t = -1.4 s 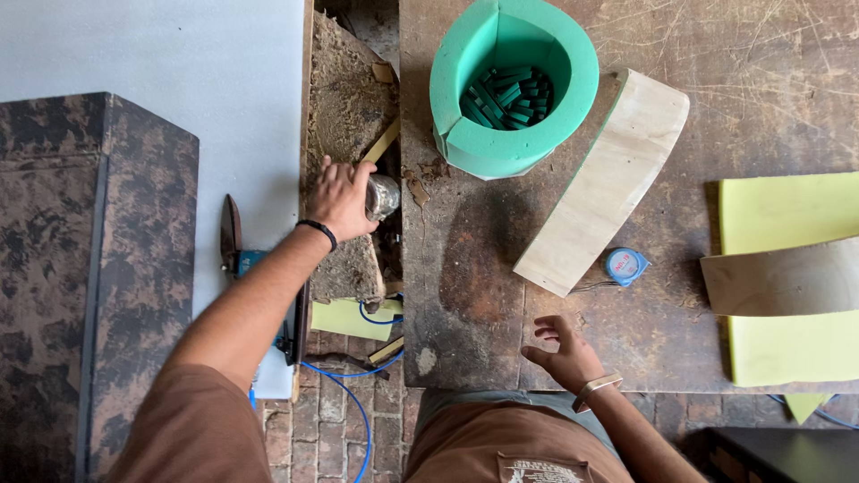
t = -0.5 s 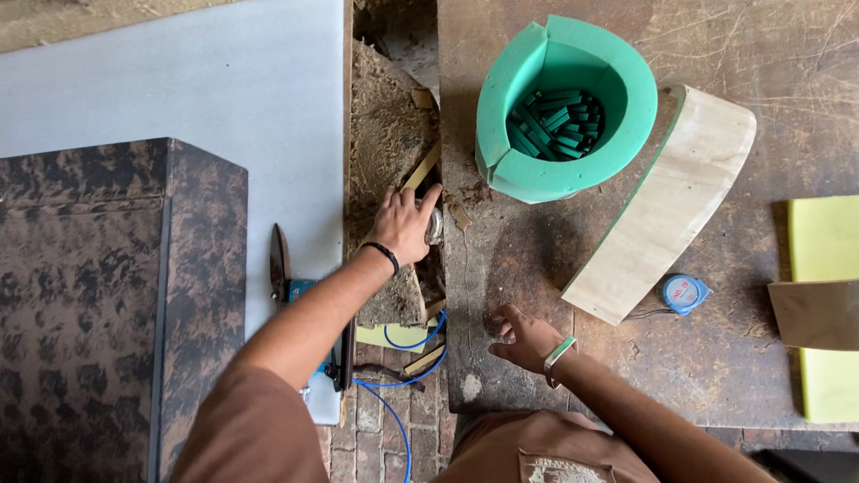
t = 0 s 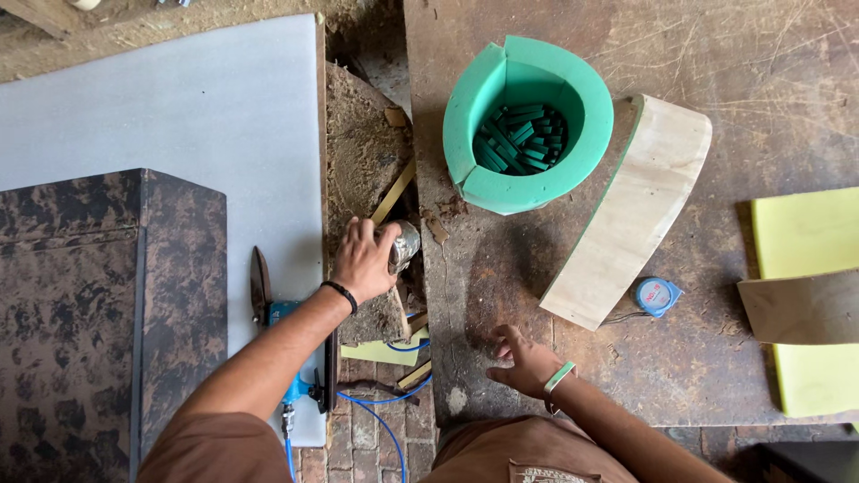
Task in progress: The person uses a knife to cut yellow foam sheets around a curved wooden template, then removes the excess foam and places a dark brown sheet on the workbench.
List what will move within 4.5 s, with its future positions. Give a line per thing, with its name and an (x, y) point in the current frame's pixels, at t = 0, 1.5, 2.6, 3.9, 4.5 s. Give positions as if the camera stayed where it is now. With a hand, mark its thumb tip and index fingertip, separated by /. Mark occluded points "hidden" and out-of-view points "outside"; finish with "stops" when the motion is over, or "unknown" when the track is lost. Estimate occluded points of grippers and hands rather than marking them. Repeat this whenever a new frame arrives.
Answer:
metal glue spray gun: (401, 247) (680, 202) (778, 205) (724, 237) (711, 232)
curved plywood piece: (635, 208) (635, 208) (640, 205) (589, 288) (596, 312)
left hand: (390, 272)/(395, 227) (749, 272)/(721, 115) (605, 299)/(564, 241) (561, 341)/(553, 309) (684, 479)/(678, 400)
right hand: (491, 373)/(498, 337) (636, 317)/(649, 325) (715, 335)/(733, 323) (674, 358)/(698, 357) (667, 350)/(678, 350)

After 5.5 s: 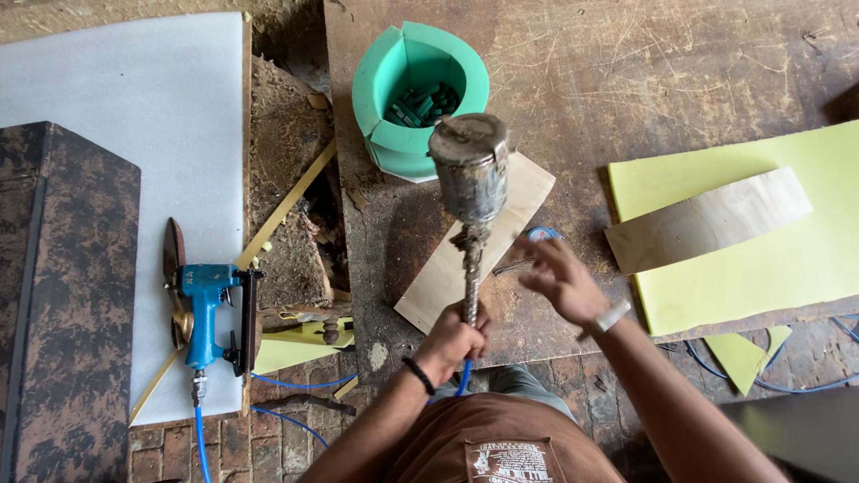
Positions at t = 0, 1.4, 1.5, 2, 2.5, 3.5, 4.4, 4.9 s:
metal glue spray gun: (471, 204) (570, 176) (581, 168) (574, 158) (568, 122) (576, 115) (543, 164) (473, 238)
left hand: (481, 343)/(476, 329) (563, 355)/(551, 299) (554, 352)/(545, 317) (472, 312)/(470, 306) (491, 303)/(484, 297) (512, 303)/(501, 298) (478, 332)/(470, 325) (443, 369)/(436, 360)
right hand: (517, 276)/(515, 236) (534, 241)/(561, 215) (542, 231)/(568, 204) (560, 223)/(574, 194) (570, 186)/(565, 161) (586, 161)/(577, 146) (562, 226)/(549, 200) (495, 291)/(489, 264)

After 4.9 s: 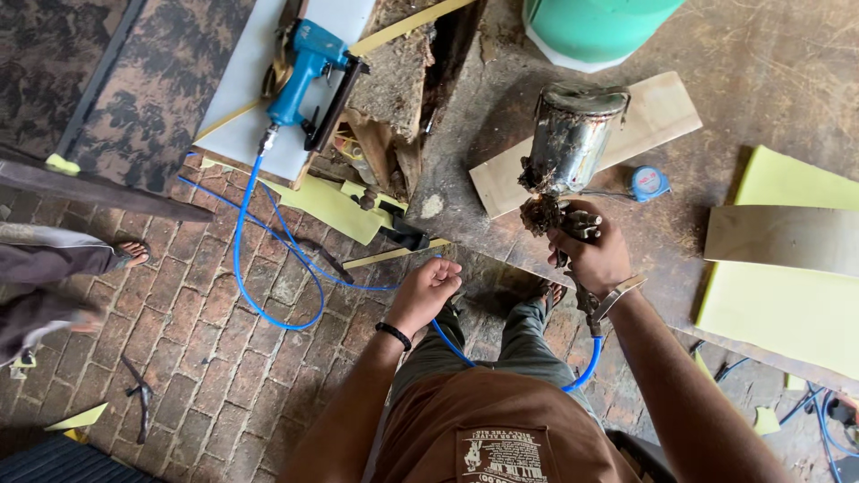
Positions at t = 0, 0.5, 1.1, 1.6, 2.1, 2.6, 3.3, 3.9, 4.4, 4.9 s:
metal glue spray gun: (566, 174) (612, 143) (692, 175) outside outside outside outside outside (821, 317) outside
left hand: (459, 280)/(456, 271) (452, 280)/(451, 271) (469, 283)/(468, 274) (508, 298)/(508, 289) (582, 314)/(578, 304) (601, 324)/(595, 312) (611, 324)/(602, 313) (575, 307)/(572, 298) (543, 298)/(542, 291) (540, 294)/(541, 285)
right hand: (556, 233)/(563, 209) (582, 209)/(602, 181) (639, 245)/(662, 212) (824, 322)/(854, 305) outside outside outside (832, 379)/(853, 365) (711, 347)/(739, 340) (763, 343)/(792, 339)

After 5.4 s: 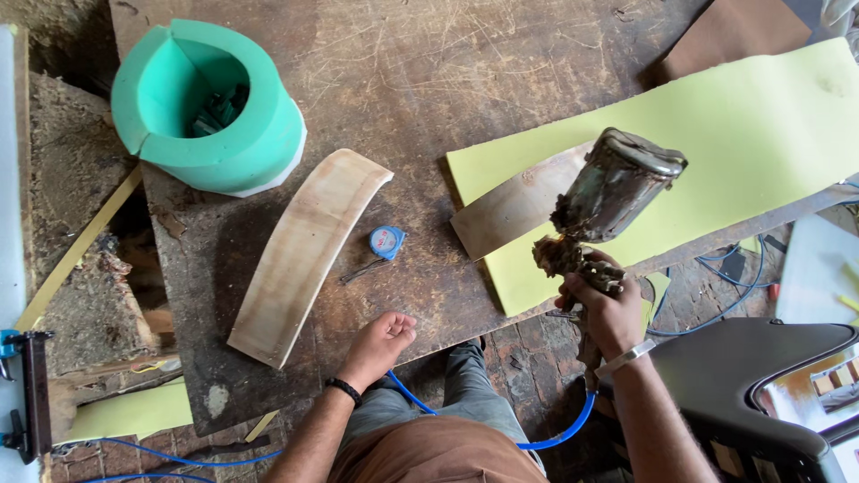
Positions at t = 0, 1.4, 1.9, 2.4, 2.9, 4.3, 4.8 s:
metal glue spray gun: (600, 217) (438, 176) (79, 258) (127, 241) (85, 229) stops
curved plywood piece: (530, 201) (530, 201) (530, 201) (530, 201) (530, 201) (505, 152) (514, 182)
left hand: (412, 334)/(410, 326) (446, 319)/(417, 279) (152, 339)/(151, 336) (182, 313)/(174, 303) (350, 314)/(353, 295) (453, 332)/(445, 321) (441, 336)/(436, 322)
right hand: (576, 273)/(587, 248) (410, 263)/(425, 217) (271, 378)/(267, 336) (317, 353)/(324, 323) (445, 316)/(445, 301) (540, 170)/(512, 149) (577, 174)/(523, 141)

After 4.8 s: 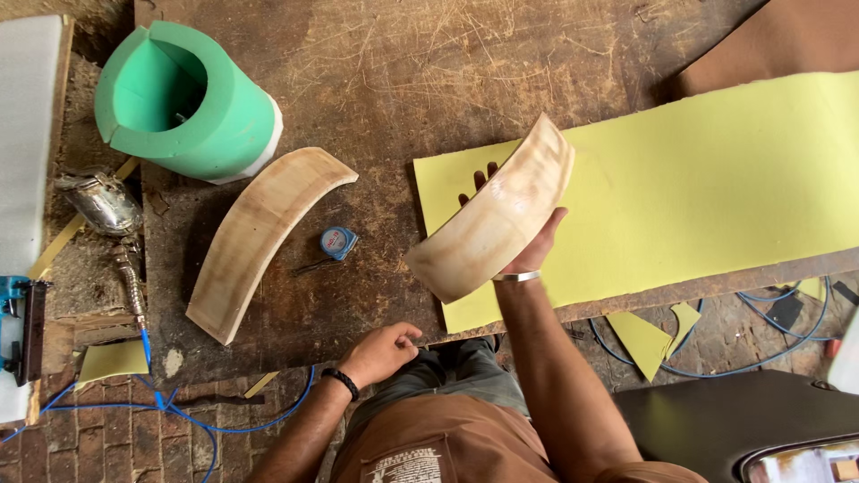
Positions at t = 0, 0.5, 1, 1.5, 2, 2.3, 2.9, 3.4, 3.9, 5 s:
curved plywood piece: (499, 215) (641, 174) (776, 151) (615, 260) (585, 267) (582, 269) (578, 268) (574, 272) (574, 277) (623, 262)
long yellow foam sheet: (658, 195) (658, 195) (658, 195) (658, 195) (658, 195) (658, 195) (658, 195) (658, 195) (650, 203) (774, 188)
left hand: (415, 352)/(417, 337) (432, 349)/(432, 333) (487, 358)/(476, 342) (407, 327)/(407, 321) (431, 293)/(426, 288) (431, 295)/(427, 289) (429, 296)/(425, 290) (427, 299)/(422, 295) (432, 298)/(421, 283) (517, 273)/(492, 276)
right hand: (574, 214)/(521, 171) (702, 209)/(647, 151) (698, 220)/(646, 150) (591, 293)/(558, 229) (582, 300)/(544, 246) (580, 304)/(541, 249) (576, 304)/(536, 248) (571, 304)/(532, 251) (564, 312)/(532, 258) (634, 260)/(609, 236)

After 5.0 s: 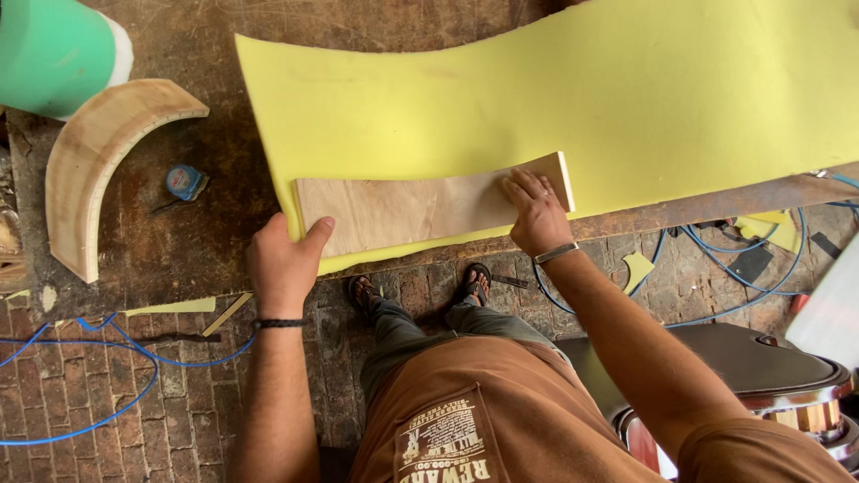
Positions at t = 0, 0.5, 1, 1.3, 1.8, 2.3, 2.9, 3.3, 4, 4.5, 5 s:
curved plywood piece: (432, 208) (492, 180) (531, 158) (491, 173) (620, 224) stops
long yellow foam sheet: (591, 114) (669, 76) (733, 36) (787, 8) (698, 38) outside outside outside outside outside (621, 35)
left hand: (329, 220)/(311, 223) (441, 197)/(376, 113) (480, 158)/(455, 66) (343, 211)/(342, 162) (675, 147)/(667, 96) outside outside outside outside outside (716, 67)/(714, 41)
right hand: (528, 206)/(503, 178) (528, 204)/(514, 176) (542, 213)/(533, 181) (691, 182)/(725, 176) (685, 126)/(690, 128) (784, 96)/(782, 76) outside outside (598, 73)/(587, 25) (719, 133)/(678, 118) outside

